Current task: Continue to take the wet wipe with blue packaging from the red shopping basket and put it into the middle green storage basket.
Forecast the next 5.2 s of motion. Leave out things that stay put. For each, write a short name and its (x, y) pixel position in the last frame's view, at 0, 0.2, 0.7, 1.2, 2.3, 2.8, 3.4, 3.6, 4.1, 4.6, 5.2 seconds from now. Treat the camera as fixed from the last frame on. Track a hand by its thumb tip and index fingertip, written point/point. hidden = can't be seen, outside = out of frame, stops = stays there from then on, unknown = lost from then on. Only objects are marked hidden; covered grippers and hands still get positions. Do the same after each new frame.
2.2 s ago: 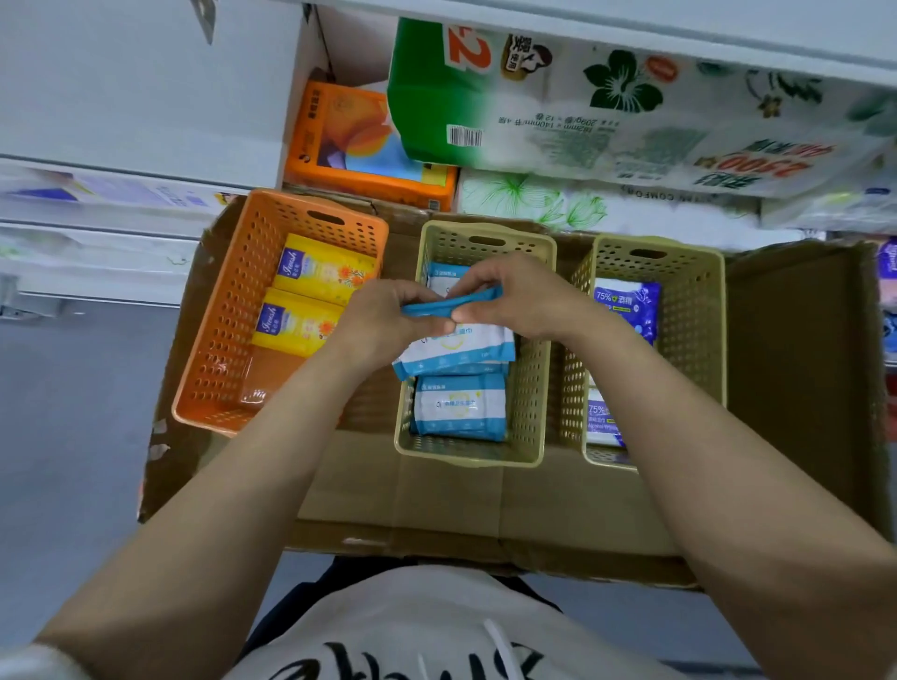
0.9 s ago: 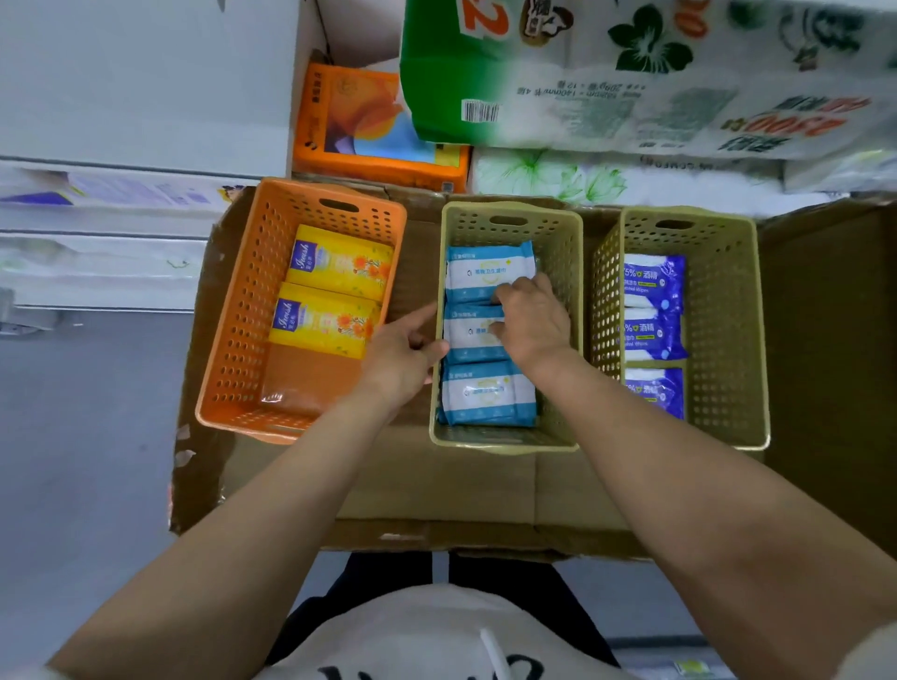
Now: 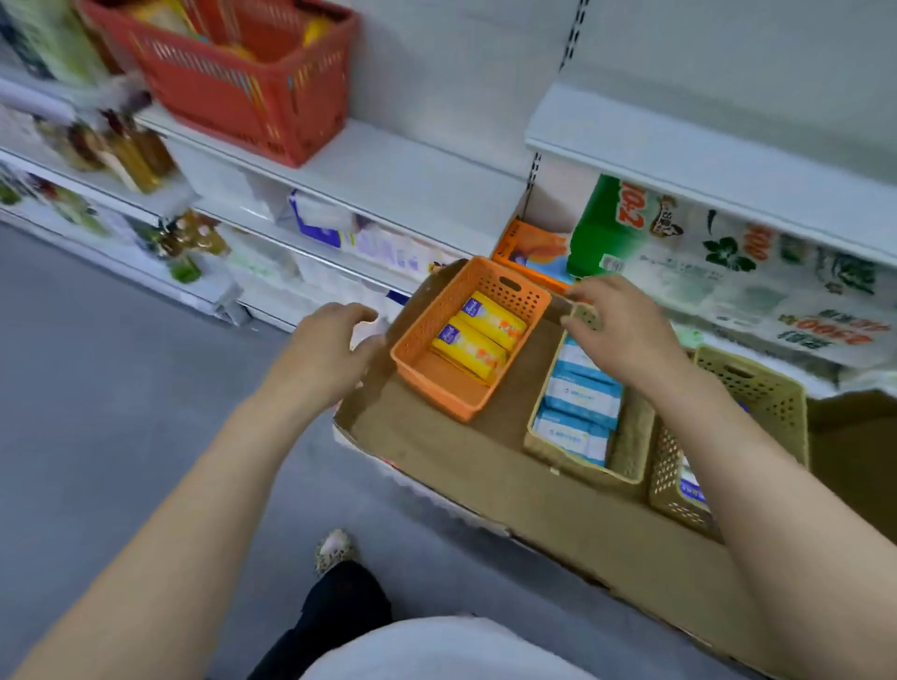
blue wet wipe pack: hidden hidden hidden (203, 12) (248, 39) (243, 11) outside outside (281, 148) (428, 271) (575, 306)
blue wet wipe pack: hidden hidden hidden outside (210, 73) (211, 7) outside outside (292, 146) (428, 272) (521, 281)
left hand: (382, 336)/(376, 315) (242, 308)/(226, 281) (12, 106)/(7, 84) (128, 1)/outside (217, 59)/(231, 49) outside outside outside (292, 109)/(305, 137) (430, 254)/(436, 275) (509, 272)/(511, 264)
right hand: (565, 317)/(566, 291) (462, 279)/(461, 254) (219, 122)/(229, 97) (220, 2)/outside (243, 25)/(266, 40) outside/(251, 21) outside/(255, 6) (231, 4)/(270, 8) (290, 151)/(316, 155) (438, 286)/(446, 281) (583, 317)/(585, 321)

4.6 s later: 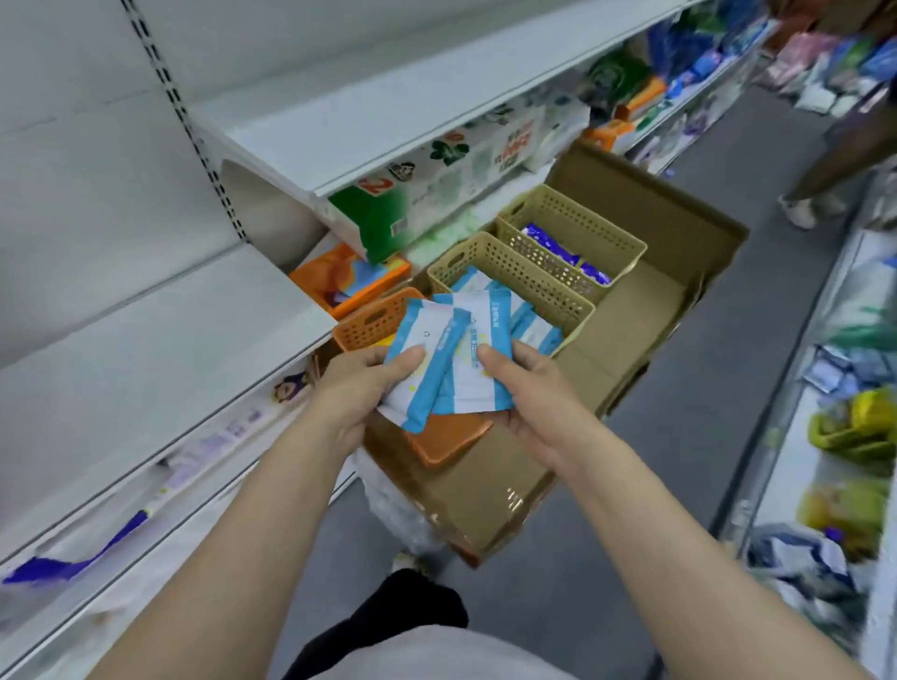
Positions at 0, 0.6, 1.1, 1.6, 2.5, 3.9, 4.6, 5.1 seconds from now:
blue wet wipe pack: (474, 351) (493, 259) (508, 253) (535, 334) stops
blue wet wipe pack: (422, 363) (433, 288) (455, 296) (459, 316) (484, 265) (463, 290) (481, 284) (481, 284)
left hand: (424, 347)/(422, 358) (422, 294)/(407, 290) (443, 301)/(431, 301) (447, 319)/(432, 323) (479, 278)/(470, 282) (473, 306)/(451, 296) (394, 360)/(366, 346) outside
right hand: (478, 351)/(468, 343) (497, 260)/(495, 263) (504, 253)/(505, 247) (523, 334)/(509, 328) (488, 262)/(480, 261) (467, 288)/(452, 270) (447, 251)/(424, 232) (242, 518)/(193, 470)

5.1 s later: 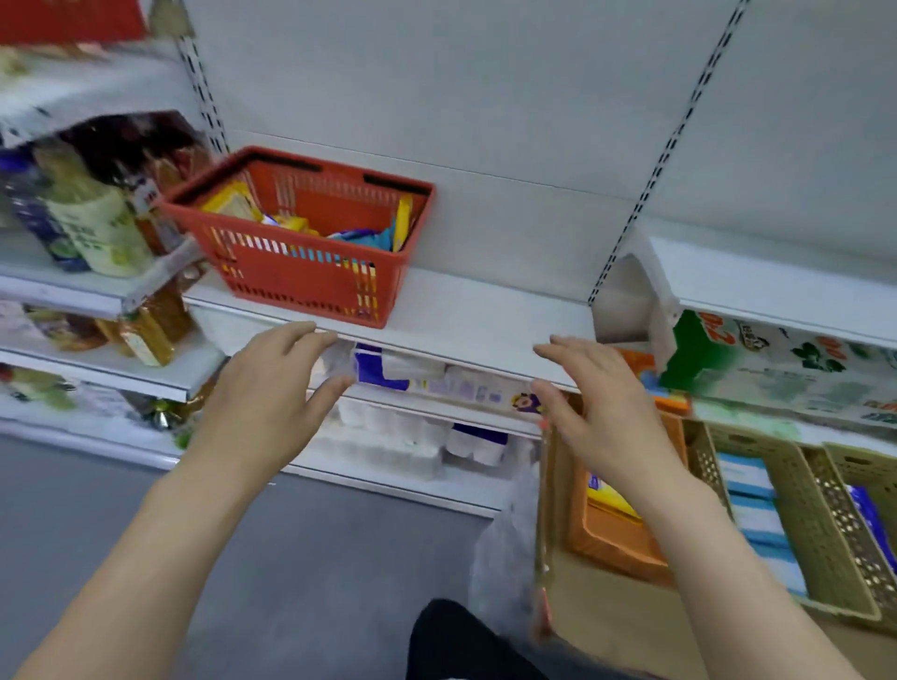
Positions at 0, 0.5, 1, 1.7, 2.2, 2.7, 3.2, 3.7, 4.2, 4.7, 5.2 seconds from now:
blue wet wipe pack: hidden (297, 208) (312, 257) (335, 178) (377, 189) (375, 197) (384, 195) (366, 186) (355, 186) (345, 191) (357, 196)
blue wet wipe pack: hidden (359, 251) (359, 251) (359, 251) (359, 252) (358, 260) (342, 226) (307, 186) (288, 176) (292, 191) (313, 193)
left hand: (343, 379)/(328, 343) (248, 222)/(237, 203) (293, 202)/(292, 194) (334, 177)/(329, 164) (360, 243)/(373, 241) (357, 258)/(376, 237) (344, 225)/(349, 219) (307, 192)/(306, 174) (295, 153)/(297, 182) (292, 192)/(294, 161) (312, 193)/(322, 164)
right hand: (539, 386)/(539, 352) (354, 222)/(359, 206) (318, 263)/(325, 244) (346, 174)/(341, 203) (385, 187)/(394, 193) (378, 198)/(392, 200) (393, 193)/(399, 201) (369, 191)/(393, 179) (365, 192)/(386, 182) (355, 189)/(364, 187) (363, 200)/(385, 194)

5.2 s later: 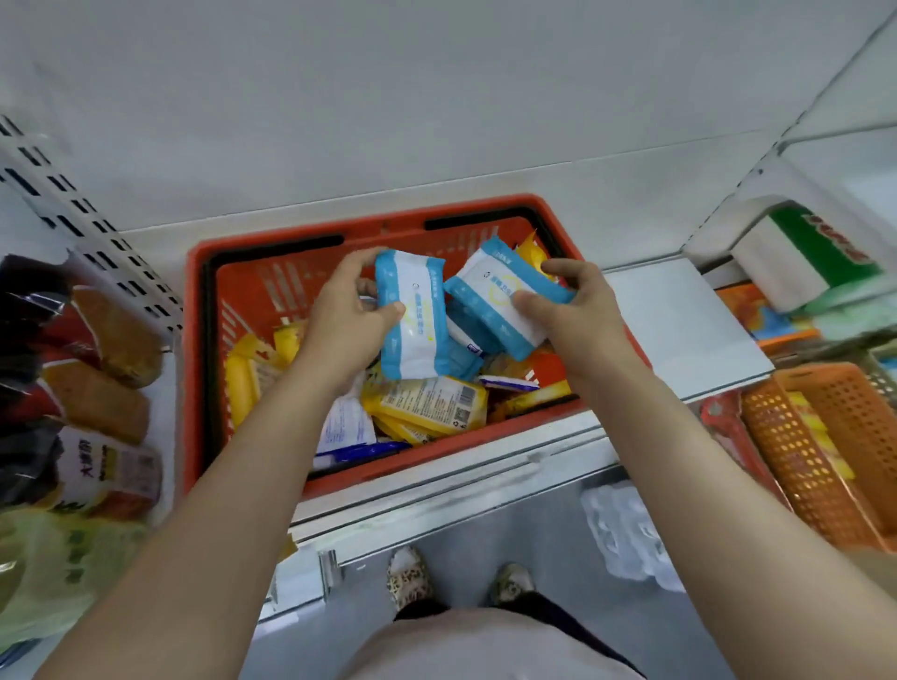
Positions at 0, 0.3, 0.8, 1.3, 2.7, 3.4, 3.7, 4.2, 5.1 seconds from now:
blue wet wipe pack: (506, 296) (636, 338) outside outside outside outside stops
blue wet wipe pack: (412, 315) (549, 332) outside outside outside outside outside outside outside
left hand: (397, 308)/(393, 250) (513, 315)/(487, 289) outside outside outside outside outside outside/(896, 392) outside/(892, 395)
right hand: (515, 297)/(540, 270) (632, 346)/(644, 316) outside outside outside outside/(894, 401) outside outside/(892, 359) (891, 378)/(872, 357)

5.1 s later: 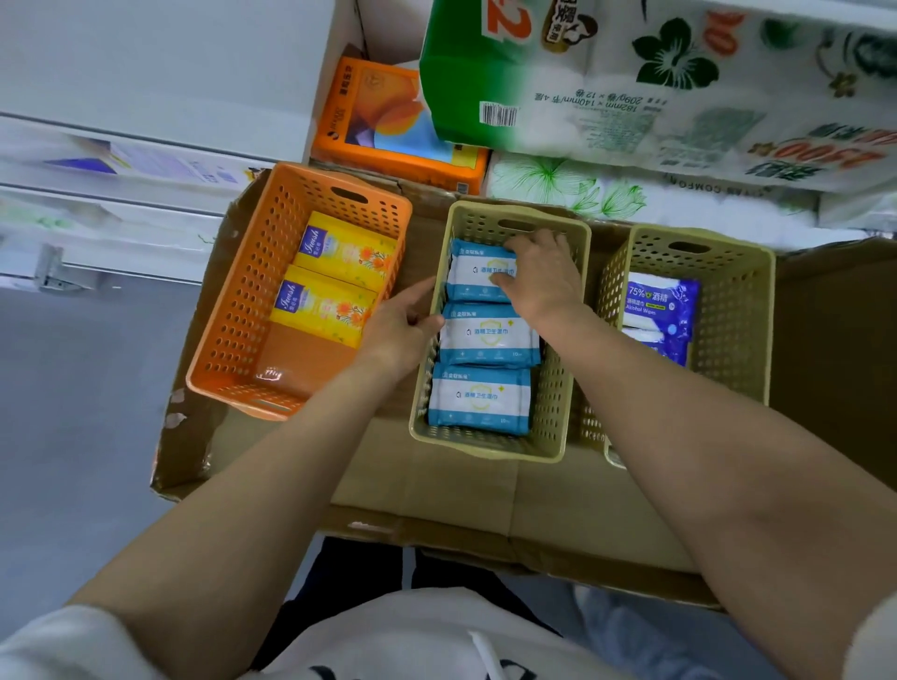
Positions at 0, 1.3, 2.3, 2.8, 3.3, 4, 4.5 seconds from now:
left hand: (439, 314)/(434, 271) outside outside outside outside outside outside
right hand: (494, 269)/(510, 240) outside outside outside outside outside outside

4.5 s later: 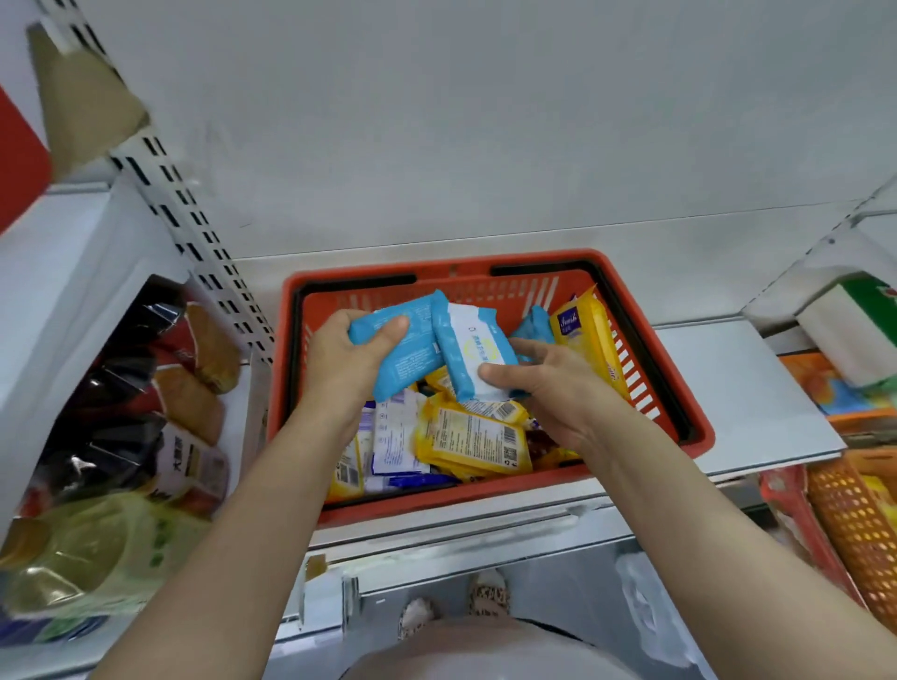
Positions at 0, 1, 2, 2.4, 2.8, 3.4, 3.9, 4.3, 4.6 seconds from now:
blue wet wipe pack: (476, 351) outside outside outside outside stops
blue wet wipe pack: (401, 344) outside outside outside outside outside outside outside outside
left hand: (402, 316)/(386, 319) outside outside outside outside outside outside outside outside
right hand: (479, 378)/(489, 351) outside outside outside outside outside outside outside outside

